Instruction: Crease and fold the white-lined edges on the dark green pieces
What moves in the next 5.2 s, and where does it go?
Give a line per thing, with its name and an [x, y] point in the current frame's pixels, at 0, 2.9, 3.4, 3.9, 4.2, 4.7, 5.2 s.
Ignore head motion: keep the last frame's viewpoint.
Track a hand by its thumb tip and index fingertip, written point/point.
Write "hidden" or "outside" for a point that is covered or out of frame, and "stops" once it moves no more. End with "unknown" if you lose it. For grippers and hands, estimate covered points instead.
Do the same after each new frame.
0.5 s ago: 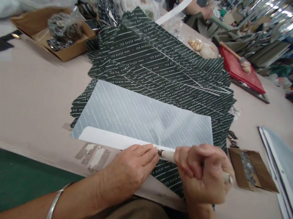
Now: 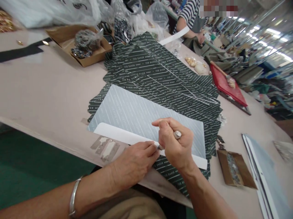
white-handled metal-tipped tool: [168, 141] outside outside [233, 144] [225, 141] [232, 141] [243, 155]
dark green white-lined fabric piece: [149, 125] outside outside [277, 183] stops
dark green white-lined fabric piece: hidden hidden hidden [175, 133] [175, 133] [170, 140] [157, 147]
right hand: [161, 123]/[152, 127] outside [267, 175]/[271, 176] [225, 143]/[226, 143] [220, 145]/[218, 144] [225, 142]/[230, 144] [220, 147]/[218, 151]

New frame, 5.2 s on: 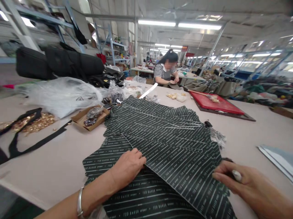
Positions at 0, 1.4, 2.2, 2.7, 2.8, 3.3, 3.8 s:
white-handled metal-tipped tool: [238, 178] [290, 213] [198, 211] [196, 209] [196, 209] [193, 211] outside
dark green white-lined fabric piece: [146, 192] [155, 218] [160, 212] [161, 216] [160, 218] outside outside
left hand: [142, 164]/[141, 166] [154, 181]/[145, 182] [169, 195]/[165, 195] [170, 197]/[169, 195] [170, 198]/[169, 197] [171, 203]/[167, 201] [170, 206]/[166, 215]
right hand: [212, 175]/[218, 181] [244, 174]/[246, 178] [176, 194]/[175, 198] [174, 195]/[173, 199] [175, 196]/[173, 201] [178, 198]/[174, 194] [181, 215]/[177, 218]

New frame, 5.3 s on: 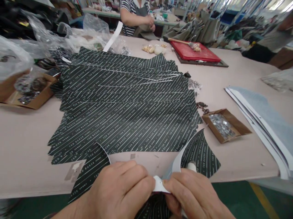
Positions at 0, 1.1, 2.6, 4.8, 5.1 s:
white-handled metal-tipped tool: [191, 173] [187, 184] [188, 198] hidden [176, 149]
dark green white-lined fabric piece: [153, 206] [154, 206] [155, 207] [133, 130] [127, 131]
left hand: [148, 186]/[150, 191] [160, 184]/[157, 183] [160, 175]/[154, 182] [133, 158]/[143, 152] [135, 159]/[143, 153]
right hand: [174, 189]/[164, 188] [170, 176]/[169, 182] [174, 183]/[171, 190] unknown

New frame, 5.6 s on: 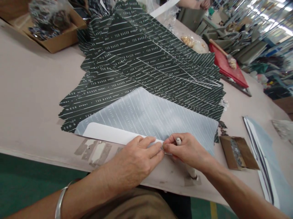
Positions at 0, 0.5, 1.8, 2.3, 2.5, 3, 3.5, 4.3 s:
white-handled metal-tipped tool: [187, 159] [186, 161] [185, 160] [186, 161] [186, 161] [211, 161] [206, 154] [188, 147]
right hand: [165, 148]/[165, 151] [165, 145]/[166, 151] [167, 148]/[166, 152] [165, 147]/[167, 151] [165, 147]/[167, 150] [197, 131]/[192, 136] [235, 135]/[221, 143] [212, 132]/[206, 137]

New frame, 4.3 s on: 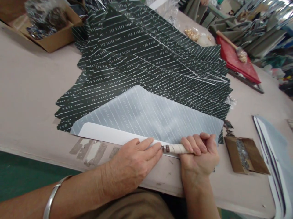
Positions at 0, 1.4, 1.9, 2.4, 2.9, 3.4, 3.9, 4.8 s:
white-handled metal-tipped tool: [188, 148] [191, 153] [189, 149] [158, 142] [163, 148] [200, 160] [229, 169] outside
dark green white-lined fabric piece: [146, 120] [143, 119] [143, 118] [142, 121] [142, 121] [142, 123] [158, 129] hidden
left hand: [156, 162]/[162, 152] [154, 161]/[159, 153] [153, 160]/[159, 154] [147, 156]/[156, 153] [151, 159]/[156, 155] [150, 158]/[151, 157] [151, 156]/[158, 148] [200, 188]/[182, 178]
right hand: [214, 133]/[207, 139] [214, 146]/[190, 155] [217, 140]/[194, 149] [139, 120]/[137, 138] [148, 130]/[144, 142] [212, 133]/[197, 151] [210, 149]/[200, 158] [245, 180]/[244, 192]

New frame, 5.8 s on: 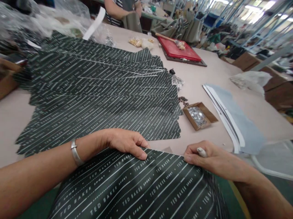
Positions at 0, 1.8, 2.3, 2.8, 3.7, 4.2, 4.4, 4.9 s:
white-handled metal-tipped tool: [206, 159] outside [240, 117] [195, 97] [186, 97] [189, 97] [182, 102] [154, 121]
dark green white-lined fabric piece: [142, 189] outside [241, 107] [216, 90] stops
dark green white-lined fabric piece: hidden hidden [125, 98] [125, 98] [117, 98] [120, 101] [125, 104] [119, 99]
right hand: [183, 161]/[195, 169] outside [220, 111]/[223, 109] [188, 101]/[191, 101] [186, 103]/[184, 105] [186, 99]/[188, 102] unknown

